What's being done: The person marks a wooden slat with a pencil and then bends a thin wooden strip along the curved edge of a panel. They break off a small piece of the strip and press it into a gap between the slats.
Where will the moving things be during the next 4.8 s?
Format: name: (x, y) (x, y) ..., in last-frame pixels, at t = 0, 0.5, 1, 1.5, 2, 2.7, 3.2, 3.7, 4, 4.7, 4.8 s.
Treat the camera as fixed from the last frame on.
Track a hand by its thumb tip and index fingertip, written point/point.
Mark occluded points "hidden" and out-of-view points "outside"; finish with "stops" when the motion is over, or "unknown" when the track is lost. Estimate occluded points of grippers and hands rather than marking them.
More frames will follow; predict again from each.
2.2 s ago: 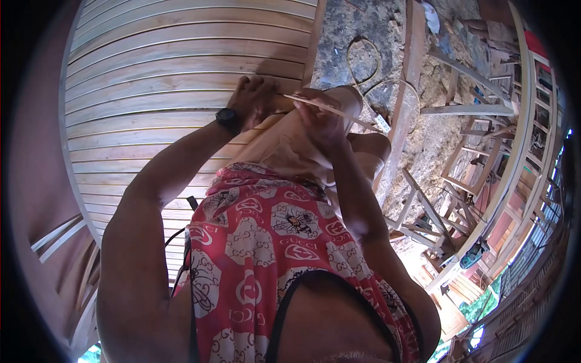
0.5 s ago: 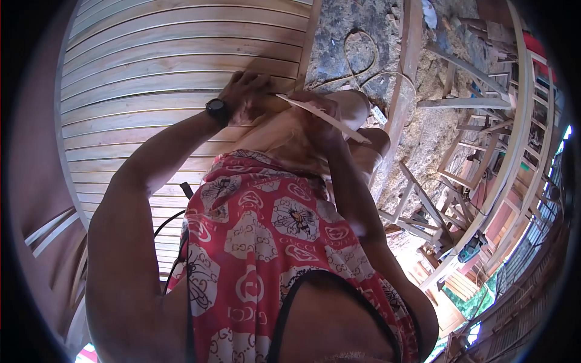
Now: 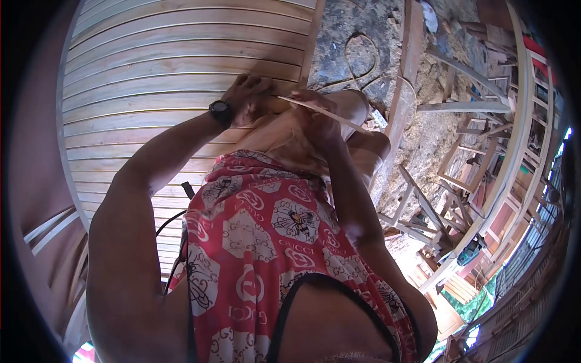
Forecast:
thin wooden strip: (325, 113) (326, 114) (341, 107) (424, 134) (405, 111) (413, 129) (446, 171) (318, 176) (331, 174) (329, 111) (328, 110)
left hand: (266, 111)/(274, 87) (270, 113)/(270, 102) (272, 111)/(269, 101) (263, 109)/(254, 110) (267, 107)/(267, 100) (264, 102)/(256, 106) (268, 106)/(253, 111) (265, 101)/(256, 99) (264, 91)/(260, 89) (268, 128)/(268, 114) (268, 128)/(268, 114)
right hand: (294, 103)/(297, 99) (295, 105)/(299, 105) (307, 103)/(308, 98) (376, 116)/(382, 108) (378, 100)/(382, 97) (392, 142)/(396, 131) (415, 196)/(426, 190) (301, 187)/(295, 183) (313, 177)/(309, 173) (300, 126)/(302, 121) (298, 125)/(299, 119)

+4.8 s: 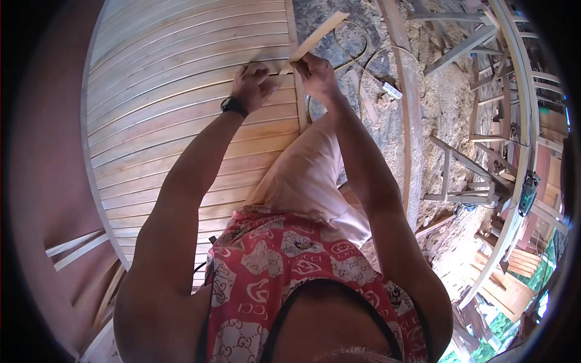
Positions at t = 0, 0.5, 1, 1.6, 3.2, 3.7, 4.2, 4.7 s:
thin wooden strip: (313, 40) (307, 40) (306, 40) (317, 50) hidden (334, 53) (303, 53) (304, 51)
left hand: (274, 87)/(269, 74) (274, 87)/(269, 74) (273, 86)/(272, 83) (275, 95)/(273, 85) unknown
right hand: (294, 62)/(292, 57) (291, 63)/(291, 58) (294, 63)/(297, 63) (299, 74)/(296, 71) unknown

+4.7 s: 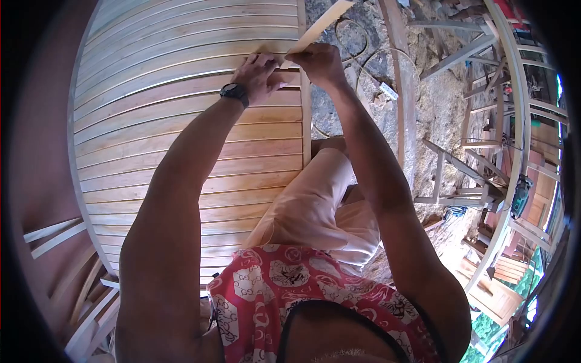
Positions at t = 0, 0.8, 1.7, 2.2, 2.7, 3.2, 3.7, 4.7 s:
thin wooden strip: (317, 29) (314, 26) (319, 31) (319, 51) (316, 47) (315, 48) (327, 37) (319, 71)
left hand: (281, 82)/(277, 64) (283, 79)/(279, 64) (280, 98)/(273, 73) (279, 98)/(274, 75) (280, 97)/(276, 78) (280, 96)/(275, 83) (279, 99)/(276, 89) unknown
right hand: (288, 57)/(292, 53) (294, 58)/(293, 51) (303, 64)/(303, 65) (300, 75)/(298, 72) (297, 76)/(298, 70) (298, 74)/(302, 69) (309, 62)/(310, 58) (304, 93)/(305, 92)

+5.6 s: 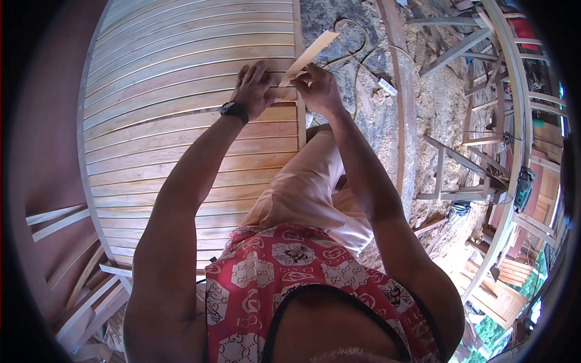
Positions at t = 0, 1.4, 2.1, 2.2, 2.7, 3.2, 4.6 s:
thin wooden strip: (308, 56) (311, 83) (312, 77) (312, 78) (321, 63) (315, 97) (308, 105)
left hand: (277, 99)/(274, 76) (277, 115)/(271, 93) (278, 118)/(274, 104) (278, 119)/(274, 105) (278, 117)/(275, 106) (271, 121)/(272, 118) (279, 127)/(279, 119)
right hand: (294, 80)/(296, 71) (291, 97)/(291, 95) (297, 95)/(296, 87) (297, 95)/(297, 89) (300, 93)/(301, 90) (299, 114)/(298, 112) (299, 120)/(296, 113)

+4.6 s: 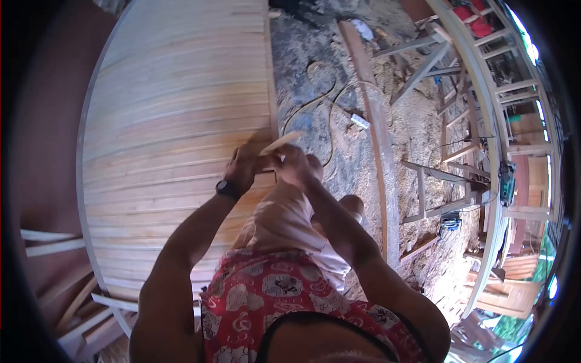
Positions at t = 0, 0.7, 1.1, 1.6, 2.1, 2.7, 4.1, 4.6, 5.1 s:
thin wooden strip: (281, 142) (296, 94) (543, 236) hidden hidden hidden (390, 221) (368, 175) (303, 154)
left hand: (258, 164)/(257, 157) (264, 177)/(265, 167) (264, 180)/(262, 167) (261, 180)/(259, 169) (264, 181)/(262, 170) (264, 181)/(260, 165) (259, 181)/(255, 164) stops
right hand: (274, 156)/(271, 151) (286, 128)/(288, 126) (526, 241)/(549, 226) unknown

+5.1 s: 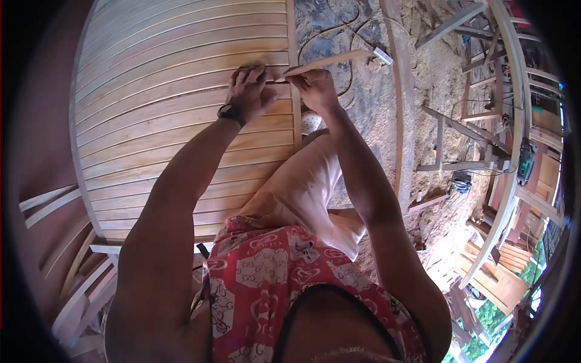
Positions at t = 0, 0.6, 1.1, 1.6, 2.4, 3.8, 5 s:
thin wooden strip: (327, 61) (318, 56) (313, 54) (313, 55) (320, 75) (327, 90) (347, 79)
left hand: (273, 96)/(267, 70) (274, 94)/(268, 71) (275, 92)/(270, 75) (276, 95)/(272, 83) (276, 111)/(268, 86) (273, 125)/(274, 105) (274, 135)/(275, 125)
right hand: (290, 77)/(287, 74) (287, 75)/(284, 70) (293, 78)/(293, 69) (288, 76)/(289, 71) (291, 94)/(290, 91) (294, 108)/(295, 104) (306, 107)/(305, 101)

